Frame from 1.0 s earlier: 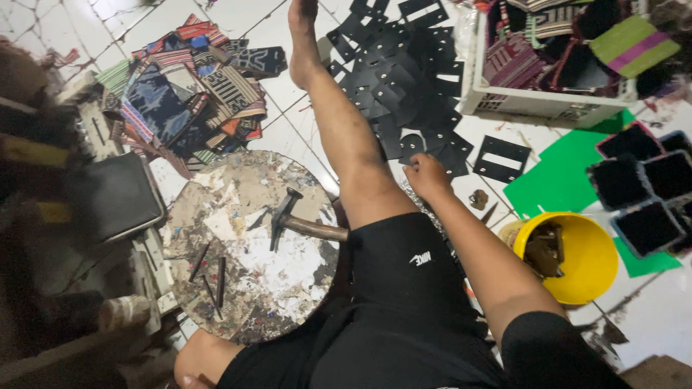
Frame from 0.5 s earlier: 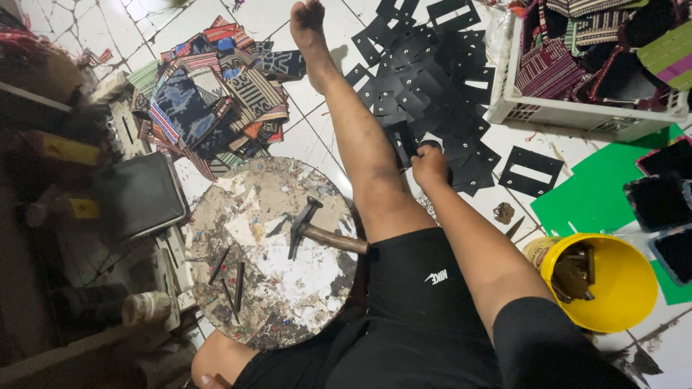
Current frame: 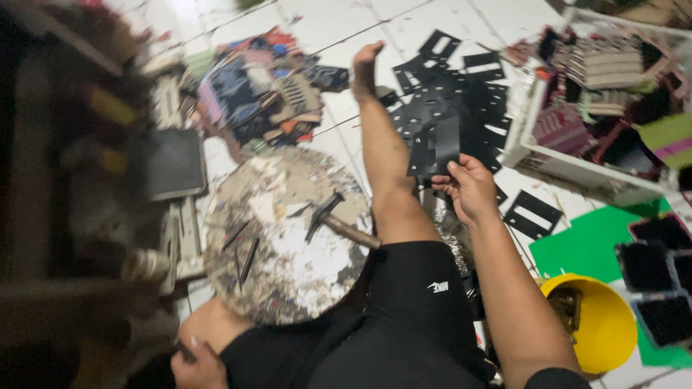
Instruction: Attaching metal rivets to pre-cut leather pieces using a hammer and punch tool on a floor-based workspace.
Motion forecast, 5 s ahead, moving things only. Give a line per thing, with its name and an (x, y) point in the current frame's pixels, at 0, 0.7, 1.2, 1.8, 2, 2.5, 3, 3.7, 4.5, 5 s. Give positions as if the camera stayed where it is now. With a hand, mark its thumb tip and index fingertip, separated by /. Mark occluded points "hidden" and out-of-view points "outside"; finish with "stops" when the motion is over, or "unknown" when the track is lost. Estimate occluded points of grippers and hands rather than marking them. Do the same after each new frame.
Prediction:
black slotted leather piece: (437, 147) (296, 260) stops
thick metal punch: (186, 351) (189, 352) (197, 348) (203, 333) (219, 300) (251, 269) stops
wooden-handled hammer: (341, 225) (339, 220) (330, 195) (322, 187) stops
left hand: (191, 339)/(189, 351) (195, 341)/(197, 354) (200, 343)/(201, 350) (207, 330)/(203, 334) (229, 296)/(221, 297) (261, 271)/(244, 268) (198, 357)/(178, 353) outside outside (305, 316)/(298, 311)
right hand: (449, 164)/(447, 160) (348, 244)/(347, 231) (340, 203)/(341, 188) (331, 196)/(333, 181) (331, 196)/(333, 181) (332, 196)/(333, 181) (331, 196)/(330, 183) (330, 197)/(331, 182) (330, 198)/(330, 181) (308, 312)/(303, 303)

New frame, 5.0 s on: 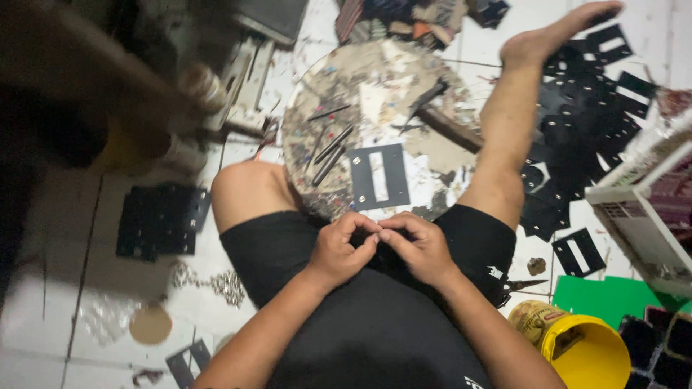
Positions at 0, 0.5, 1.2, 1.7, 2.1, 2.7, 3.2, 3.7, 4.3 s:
black slotted leather piece: (378, 176) (378, 176) (380, 179) (405, 207) (401, 228) (402, 234) (396, 236) (390, 195) (395, 193)
left hand: (376, 236)/(374, 229) (392, 228)/(396, 196) (386, 211)/(390, 203) (378, 195)/(386, 192) (388, 214)/(403, 205) (395, 226)/(410, 219) (383, 240)/(392, 224) (185, 247)/(181, 236) (227, 306)/(221, 305)
right hand: (381, 234)/(379, 224) (409, 233)/(413, 221) (411, 231)/(415, 229) (417, 226)/(422, 217) (421, 224)/(424, 217) (420, 228)/(430, 218) (408, 235)/(406, 227) (401, 177)/(409, 168) (416, 174)/(420, 169)

